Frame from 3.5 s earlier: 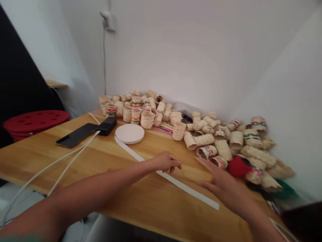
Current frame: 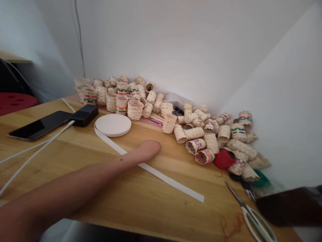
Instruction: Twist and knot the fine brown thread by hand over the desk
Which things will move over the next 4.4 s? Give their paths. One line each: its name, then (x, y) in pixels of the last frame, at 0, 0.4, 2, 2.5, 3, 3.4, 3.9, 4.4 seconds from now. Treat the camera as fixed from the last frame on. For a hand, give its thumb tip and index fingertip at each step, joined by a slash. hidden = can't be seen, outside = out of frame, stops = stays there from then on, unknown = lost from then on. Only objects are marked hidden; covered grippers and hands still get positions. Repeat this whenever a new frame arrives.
fine reddish-brown thread: hidden (189, 213) hidden hidden hidden (156, 155) stops
left hand: (158, 151)/(158, 153) (165, 151)/(160, 157) (154, 146)/(151, 150) (153, 144)/(151, 150) (152, 142)/(150, 147) (151, 141)/(150, 148) (152, 143)/(151, 150) (153, 144)/(151, 150)

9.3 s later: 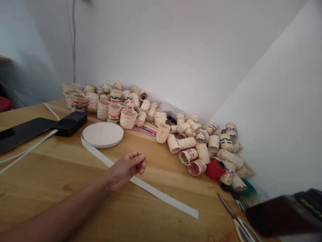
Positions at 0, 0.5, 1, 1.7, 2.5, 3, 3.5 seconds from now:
fine reddish-brown thread: hidden hidden (159, 201) (152, 180) (152, 177) (151, 176) (151, 175)
left hand: (146, 156)/(143, 161) (146, 156)/(142, 161) (145, 153)/(141, 160) (148, 158)/(146, 161) (149, 161)/(147, 166) stops

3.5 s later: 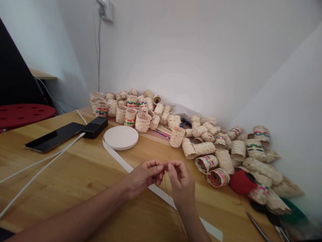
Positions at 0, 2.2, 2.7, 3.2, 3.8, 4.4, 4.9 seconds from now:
fine reddish-brown thread: (166, 182) (188, 238) (165, 179) (165, 172) stops
left hand: (164, 167)/(162, 172) (159, 158)/(156, 161) (162, 164)/(159, 168) (164, 165)/(161, 170) stops
right hand: (170, 164)/(167, 168) (183, 191)/(191, 215) (170, 161)/(166, 163) (170, 163)/(167, 168) stops

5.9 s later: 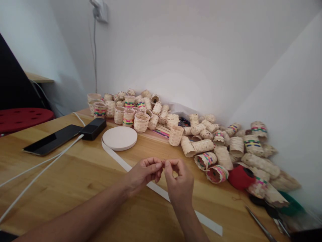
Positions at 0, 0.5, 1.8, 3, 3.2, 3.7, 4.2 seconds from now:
fine reddish-brown thread: (164, 169) (164, 168) (161, 177) (160, 174) (162, 176) (157, 173) (162, 160)
left hand: (163, 165)/(160, 169) (162, 165)/(161, 169) (160, 160)/(162, 164) (155, 155)/(156, 158) (153, 150)/(155, 150) (155, 154)/(153, 160) (147, 148)/(146, 154)
right hand: (168, 162)/(165, 167) (167, 162)/(165, 166) (161, 162)/(159, 163) (160, 163)/(164, 158) (160, 162)/(165, 158) (156, 165)/(159, 165) (170, 164)/(168, 160)

